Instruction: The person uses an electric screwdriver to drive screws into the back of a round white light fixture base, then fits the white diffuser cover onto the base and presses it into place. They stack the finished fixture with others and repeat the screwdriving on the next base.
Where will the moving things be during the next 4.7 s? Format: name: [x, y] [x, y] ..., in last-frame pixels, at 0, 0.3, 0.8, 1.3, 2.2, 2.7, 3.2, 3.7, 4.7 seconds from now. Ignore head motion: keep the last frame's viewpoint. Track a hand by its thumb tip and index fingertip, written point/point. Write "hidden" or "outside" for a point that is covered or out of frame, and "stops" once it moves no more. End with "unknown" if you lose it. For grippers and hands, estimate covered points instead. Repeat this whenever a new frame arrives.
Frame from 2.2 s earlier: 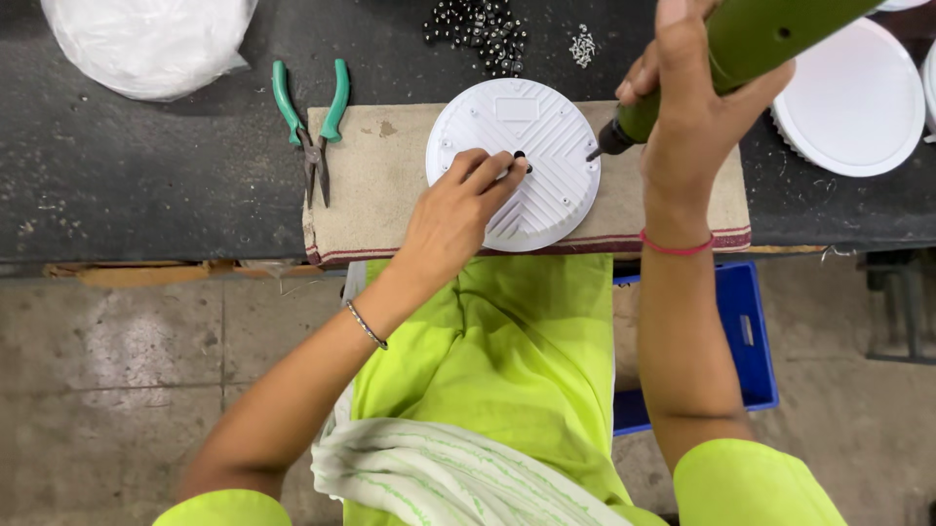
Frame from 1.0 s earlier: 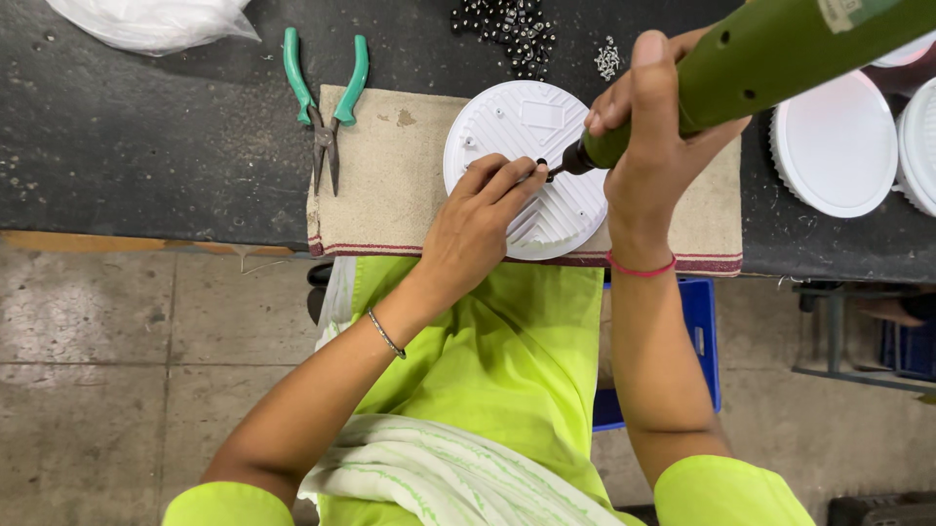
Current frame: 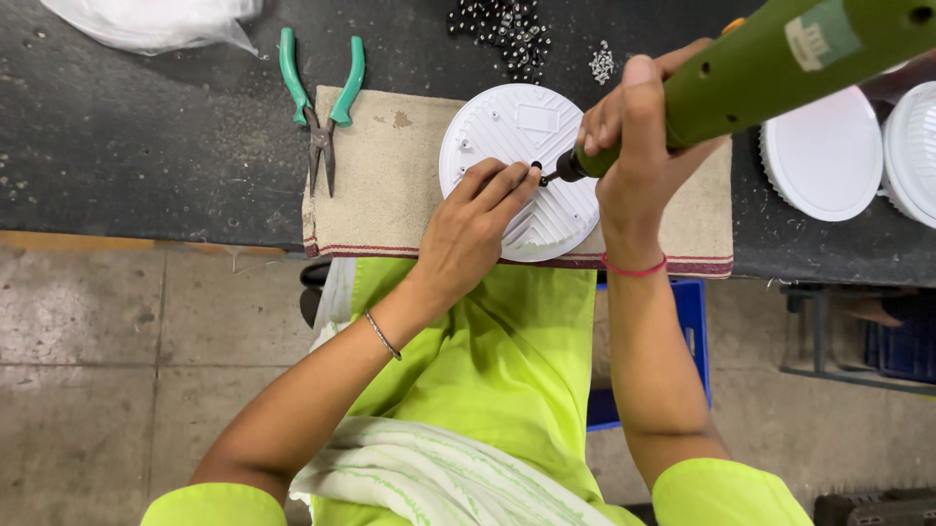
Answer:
green electric screwdriver: [753, 76] [774, 88] [760, 79] [761, 73] [763, 71] [759, 70] [754, 30] [763, 41] [767, 48]
small black cable clamp: [540, 181] [541, 179] [539, 172] [540, 170] [541, 165] stops
left hand: [498, 212]/[530, 169] [493, 208]/[528, 160] [497, 197]/[520, 146] [536, 189]/[532, 167] unknown
right hand: [646, 65]/[655, 73] [670, 72]/[677, 82] [673, 59]/[716, 36] [677, 48]/[687, 46] [683, 41]/[674, 68] [672, 46]/[674, 61] [645, 24]/[654, 49] [666, 33]/[697, 15] [672, 19]/[675, 38]

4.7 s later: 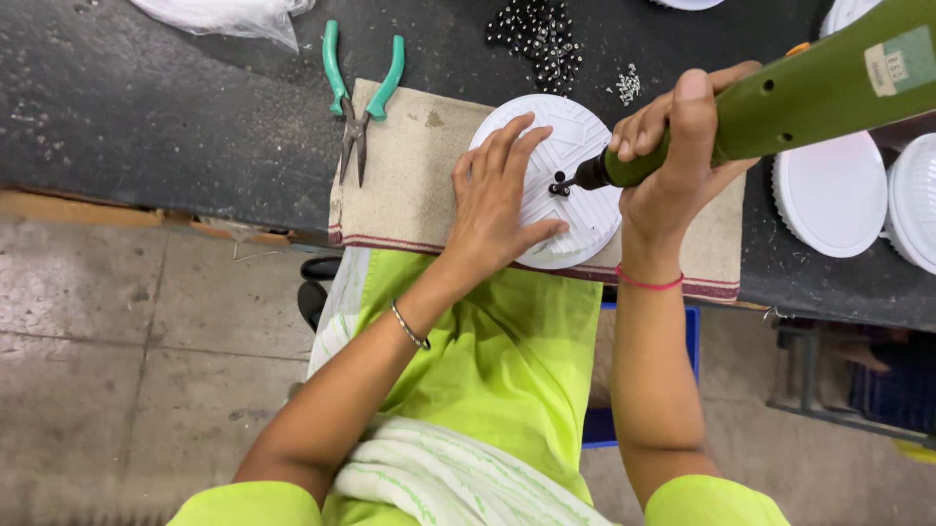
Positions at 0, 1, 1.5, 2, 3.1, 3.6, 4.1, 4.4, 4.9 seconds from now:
green electric screwdriver: [775, 105] [787, 109] [713, 39] outside outside outside outside outside [926, 135]
round white ribbed light fixture base: [546, 181] [546, 181] [537, 213] [544, 175] [544, 211] [562, 191] [562, 200] stops
small black cable clamp: [559, 190] [559, 190] [547, 205] [548, 153] [556, 204] [564, 187] [573, 206] stops
left hand: [561, 232]/[543, 131] [503, 289]/[498, 272] [505, 258]/[509, 240] [489, 180]/[505, 159] [506, 252]/[507, 225] [534, 235]/[537, 233] [521, 276]/[526, 274] [507, 290]/[506, 294] [515, 282]/[515, 276]
right hand: [693, 72]/[693, 89] [812, 138]/[731, 98] [620, 120]/[591, 125] [619, 121]/[593, 132] [839, 55]/outside unknown

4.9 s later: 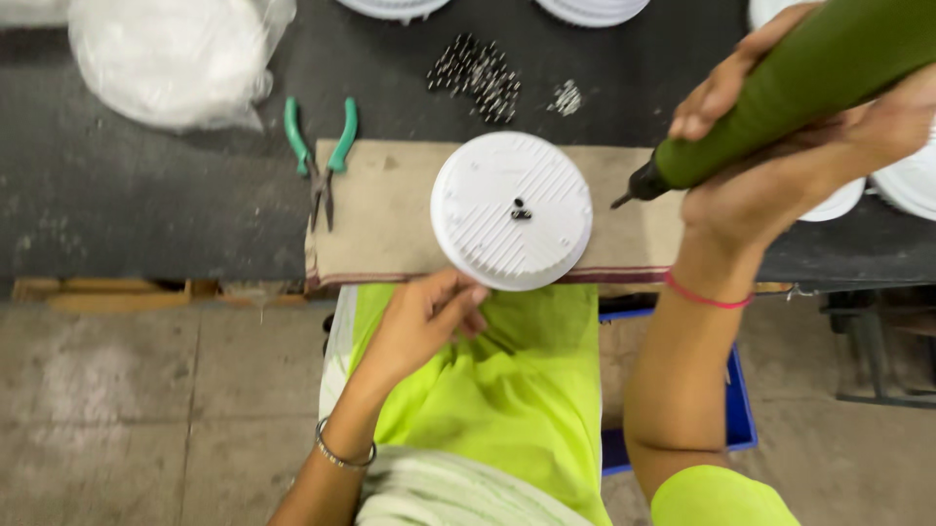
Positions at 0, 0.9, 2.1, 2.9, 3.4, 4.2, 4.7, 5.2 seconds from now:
green electric screwdriver: [797, 85] [685, 108] [682, 100] [674, 107] [670, 97] [688, 96] [781, 122] [767, 142]
left hand: [479, 295]/[483, 290] [521, 258]/[471, 164] [513, 224]/[515, 213] [513, 229]/[512, 211] [518, 232]/[508, 201] [518, 231]/[505, 208] [515, 211]/[504, 202] [498, 209]/[492, 202]
right hand: [891, 124]/[734, 88] [609, 92]/[618, 102] [607, 85]/[612, 99] [603, 94]/[606, 105] [594, 90]/[596, 102] [610, 86]/[615, 98] [715, 96]/[718, 118] [683, 145]/[694, 144]

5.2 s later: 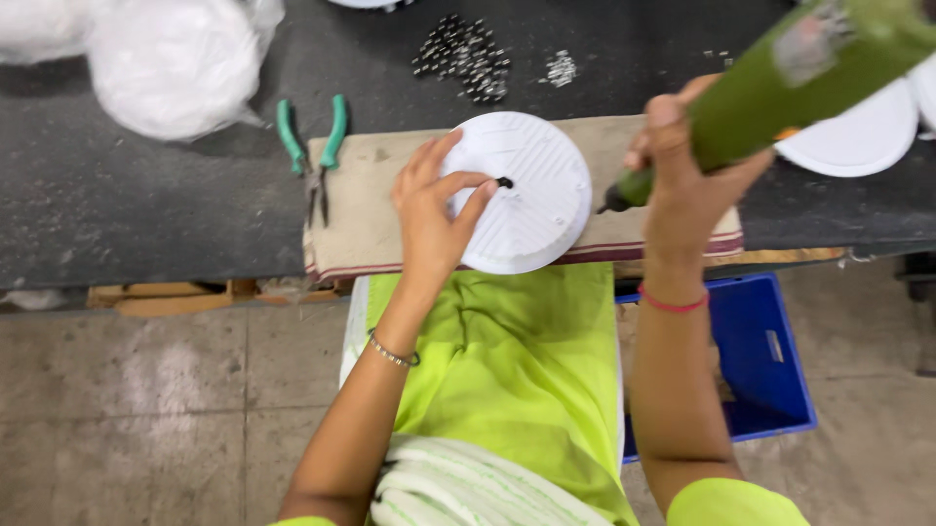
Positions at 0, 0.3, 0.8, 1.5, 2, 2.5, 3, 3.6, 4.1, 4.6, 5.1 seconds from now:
green electric screwdriver: [768, 91] [762, 67] [737, 97] [625, 76] [621, 65] [549, 56] [656, 52] [642, 47] [653, 88] [755, 72] [751, 100]
small black cable clamp: [503, 183] [500, 187] [504, 189] [466, 172] [460, 174] [455, 174] [455, 174] [458, 177] [471, 179] [517, 184] [515, 186]
left hand: [492, 191]/[486, 184] [493, 200]/[488, 187] [484, 195]/[482, 179] [463, 186]/[454, 176] [456, 188]/[448, 176] [451, 188]/[443, 177] [451, 188]/[442, 177] [453, 193]/[444, 180] [466, 192]/[456, 180] [509, 194]/[504, 185] [502, 198]/[504, 189]
right hand: [666, 103]/[682, 102] [789, 141]/[660, 108] [827, 142]/[687, 132] [547, 67]/[566, 86] [535, 75]/[557, 82] [485, 69]/[503, 74] [582, 39]/[592, 57] [553, 74]/[576, 77] [556, 88]/[579, 93] [688, 34]/[693, 59] [687, 64]/[694, 93]

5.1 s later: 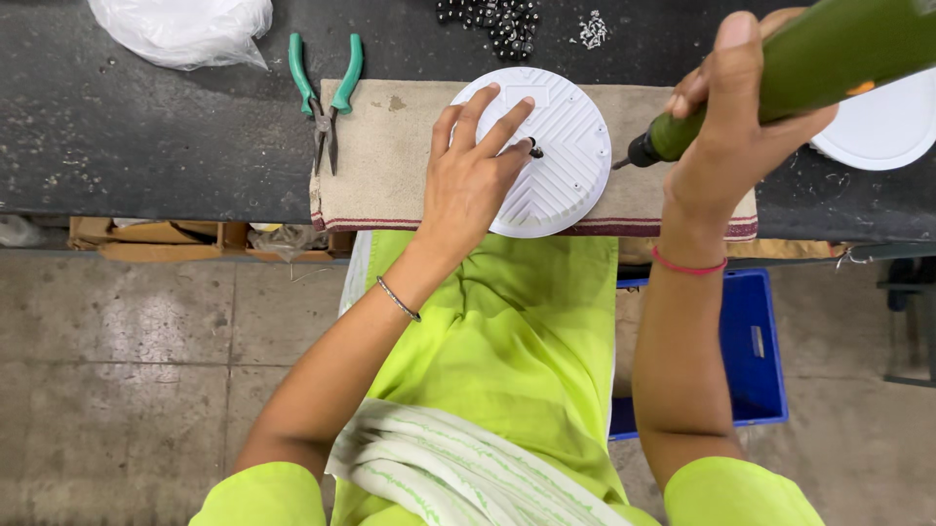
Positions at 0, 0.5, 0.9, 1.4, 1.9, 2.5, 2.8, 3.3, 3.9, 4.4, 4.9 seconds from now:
green electric screwdriver: [797, 70] [784, 55] [767, 42] [712, 25] [707, 26] [701, 26] [701, 18] [718, 10] [715, 23] [723, 16] [711, 21]
right hand: [737, 25]/[737, 59] [710, 18]/[709, 51] [680, 12]/[687, 40] outside/[624, 45] [615, 11]/[620, 40] [608, 5]/[615, 31] [604, 3]/[613, 26] outside/[632, 13] [606, 12]/[620, 30] [617, 6]/[629, 23] [607, 6]/[616, 23]

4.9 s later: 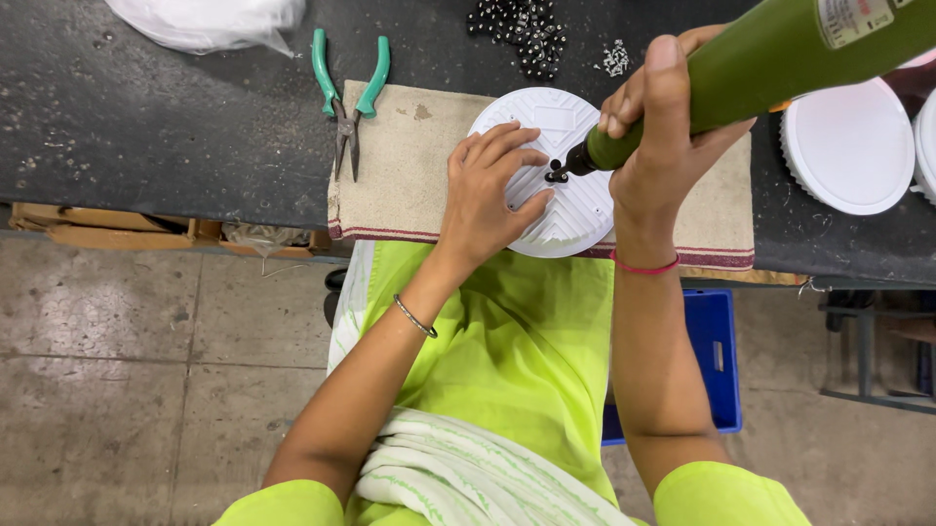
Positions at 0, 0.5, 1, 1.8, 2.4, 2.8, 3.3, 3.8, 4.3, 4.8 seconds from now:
green electric screwdriver: [746, 70] [736, 65] [740, 57] [741, 61] [741, 65] [755, 56] [751, 48] [763, 24] stops
round white ribbed light fixture base: [544, 171] [544, 171] [544, 171] [544, 171] [544, 171] [544, 171] [544, 171] [540, 171] [499, 154] [477, 146]
small black cable clamp: [556, 177] [556, 177] [556, 177] [556, 177] [556, 177] [556, 177] [556, 177] [552, 176] [502, 132] [498, 127]
left hand: [546, 196]/[541, 166] [545, 196]/[542, 164] [554, 202]/[541, 142] [561, 219]/[539, 128] [562, 221]/[541, 126] [563, 222]/[533, 114] [516, 254]/[502, 211] [486, 267]/[491, 248] [450, 180]/[466, 161] [460, 174]/[463, 152]
right hand: [665, 49]/[668, 65] [656, 48]/[658, 65] [659, 43]/[662, 62] [669, 45]/[674, 62] [662, 50]/[670, 66] [674, 49]/[684, 59] [764, 114]/[683, 54] [647, 99]/[619, 102] [641, 118]/[614, 129] [641, 120]/[613, 134]

